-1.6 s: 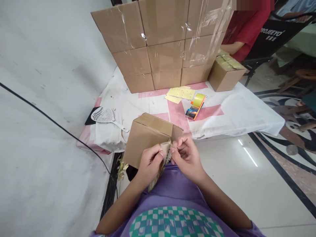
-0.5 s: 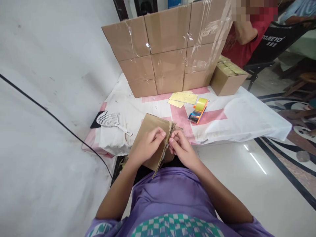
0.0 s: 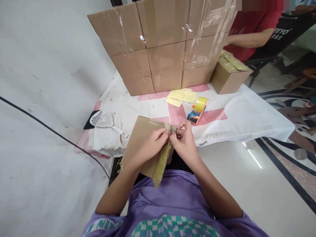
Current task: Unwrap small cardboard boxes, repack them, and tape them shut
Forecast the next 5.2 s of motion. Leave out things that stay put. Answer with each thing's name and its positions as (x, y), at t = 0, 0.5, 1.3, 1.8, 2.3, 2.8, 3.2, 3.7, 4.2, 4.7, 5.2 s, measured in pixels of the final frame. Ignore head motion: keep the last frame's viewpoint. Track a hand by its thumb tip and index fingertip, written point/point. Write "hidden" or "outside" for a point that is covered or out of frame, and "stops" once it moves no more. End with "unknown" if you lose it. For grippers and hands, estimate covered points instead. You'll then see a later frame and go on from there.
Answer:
small brown cardboard box: (148, 146) (147, 148) (145, 150) (145, 149) (142, 150) (137, 155) (136, 155) (135, 155) (135, 155) (168, 135) (170, 131)
strip of yellowish tape with cardboard backing: (162, 159) (159, 157) (159, 160) (159, 156) (156, 156) (153, 158) (152, 156) (146, 155) (147, 158) (149, 134) (150, 118)
left hand: (168, 133)/(164, 141) (163, 129)/(160, 139) (163, 138)/(159, 147) (157, 136)/(154, 145) (154, 135)/(151, 145) (152, 139)/(151, 148) (148, 139)/(144, 150) (144, 139)/(142, 151) (143, 140)/(141, 152) (149, 122)/(145, 133) (152, 109)/(150, 121)
right hand: (170, 134)/(178, 130) (165, 141)/(174, 136) (161, 139)/(168, 138) (161, 139)/(167, 137) (155, 143)/(159, 148) (151, 143)/(152, 149) (153, 143)/(158, 150) (147, 153)/(152, 161) (150, 154)/(151, 163) (156, 142)/(155, 136) (150, 133)/(154, 111)

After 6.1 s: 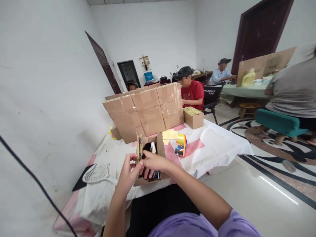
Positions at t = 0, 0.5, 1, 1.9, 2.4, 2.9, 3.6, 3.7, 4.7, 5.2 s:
small brown cardboard box: (151, 160) (152, 159) (150, 162) (152, 160) (153, 164) (152, 162) (140, 172) (138, 182) (143, 188) (149, 185)
strip of yellowish tape with cardboard backing: (138, 151) (138, 157) (137, 154) (139, 154) (136, 160) (137, 159) (129, 155) (128, 156) (126, 189) (129, 192)
left hand: (142, 161)/(138, 158) (138, 168)/(136, 163) (135, 173)/(136, 177) (134, 175)/(138, 176) (130, 169)/(130, 175) (133, 165)/(133, 172) (132, 155)/(133, 152) (130, 157)/(133, 155) (135, 158)/(133, 162) (135, 161)/(136, 164)
right hand: (138, 165)/(137, 161) (140, 163)/(139, 159) (140, 167)/(141, 161) (139, 167)/(139, 167) (143, 167)/(147, 169) (147, 163)/(151, 166) (138, 149)/(137, 148) (139, 154)/(142, 156) (139, 158)/(139, 156) (138, 157)/(138, 161)

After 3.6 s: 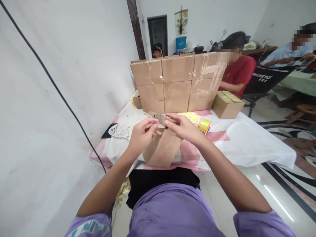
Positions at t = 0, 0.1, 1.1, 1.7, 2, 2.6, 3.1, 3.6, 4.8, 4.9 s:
small brown cardboard box: (163, 144) (160, 151) (160, 156) (165, 156) (169, 157) (164, 157) (166, 152) (165, 152) (167, 125) (167, 125)
strip of yellowish tape with cardboard backing: (154, 124) (154, 125) (144, 151) (146, 155) (150, 157) (144, 156) (150, 174) (104, 165) (150, 150) (152, 136)
left hand: (158, 125)/(159, 122) (156, 126)/(158, 125) (156, 129)/(154, 132) (155, 131)/(155, 134) (153, 132)/(154, 133) (151, 141)/(149, 132) (141, 165)/(148, 162) (104, 160)/(102, 155) (134, 147)/(137, 149) (126, 145)/(131, 147)
right hand: (164, 121)/(162, 120) (165, 126)/(166, 129) (160, 130)/(159, 128) (159, 129)/(157, 132) (159, 130)/(158, 134) (155, 132)/(155, 136) (157, 130)/(156, 132) (164, 125)/(163, 128) (147, 152)/(149, 154) (152, 144)/(155, 150)

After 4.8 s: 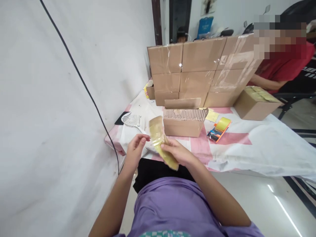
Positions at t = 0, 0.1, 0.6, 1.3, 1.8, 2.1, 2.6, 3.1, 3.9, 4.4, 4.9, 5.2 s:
small brown cardboard box: (184, 120) (184, 120) (184, 120) (186, 119) (181, 113) (176, 120) (188, 118) (183, 118) (176, 118) (176, 118) (175, 121) (175, 123)
strip of yellowish tape with cardboard backing: (162, 142) (166, 128) (167, 140) (227, 120) (224, 124) (216, 123) (219, 118) (211, 116) (228, 119) (229, 119) (227, 120) (230, 119)
left hand: (146, 137)/(148, 139) (139, 134)/(142, 136) (158, 132)/(153, 124) (184, 114)/(190, 108) (178, 112)/(176, 116) (181, 103)/(176, 105) (189, 106)/(187, 108) unknown
right hand: (159, 144)/(160, 146) (165, 137)/(167, 142) (176, 140)/(162, 150) (222, 133)/(217, 136) (221, 135)/(213, 137) (213, 135)/(208, 137) (219, 127)/(217, 126) (212, 126)/(211, 126) (233, 132)/(227, 132) (235, 131)/(229, 132) (232, 131)/(227, 131) (235, 130)/(229, 130)

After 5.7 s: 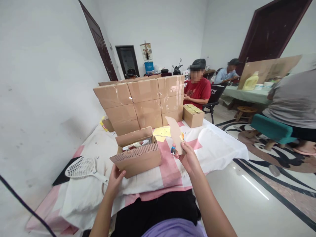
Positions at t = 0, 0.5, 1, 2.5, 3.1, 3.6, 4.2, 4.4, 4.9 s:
strip of yellowish tape with cardboard backing: (176, 136) (184, 124) (181, 140) (175, 143) (176, 146) (155, 180) (149, 184) (145, 176) (144, 175)
left hand: (125, 168)/(122, 159) (125, 167)/(122, 158) (124, 167)/(121, 158) (132, 161)/(132, 152) (135, 165)/(136, 165) (136, 168)/(136, 162) (126, 169)/(127, 166) (124, 169)/(123, 167) (140, 177)/(143, 175)
right hand: (181, 142)/(179, 141) (181, 139)/(184, 135) (181, 136)/(181, 137) (177, 137)/(167, 138) (175, 140)/(168, 143) (150, 193)/(146, 194) (139, 178)/(133, 189) (140, 176)/(134, 174) (142, 173)/(141, 177)

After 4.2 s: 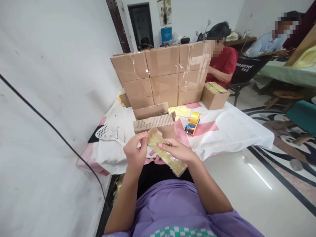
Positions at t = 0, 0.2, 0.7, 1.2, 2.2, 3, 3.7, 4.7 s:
strip of yellowish tape with cardboard backing: (166, 151) (162, 144) (162, 144) (159, 146) (155, 151) (160, 155) (161, 156) (140, 166)
left hand: (146, 137)/(147, 135) (144, 136)/(143, 135) (158, 144)/(160, 144) (155, 139)/(158, 138) (152, 152)/(154, 145) (154, 148)/(161, 160) (159, 147)/(164, 155) (142, 169)/(143, 165)
right hand: (158, 145)/(152, 153) (159, 143)/(152, 141) (160, 141)/(158, 145) (160, 146)/(168, 149) (158, 147)/(160, 151) (154, 149)/(160, 151) (156, 147)/(158, 147) (140, 168)/(137, 159)

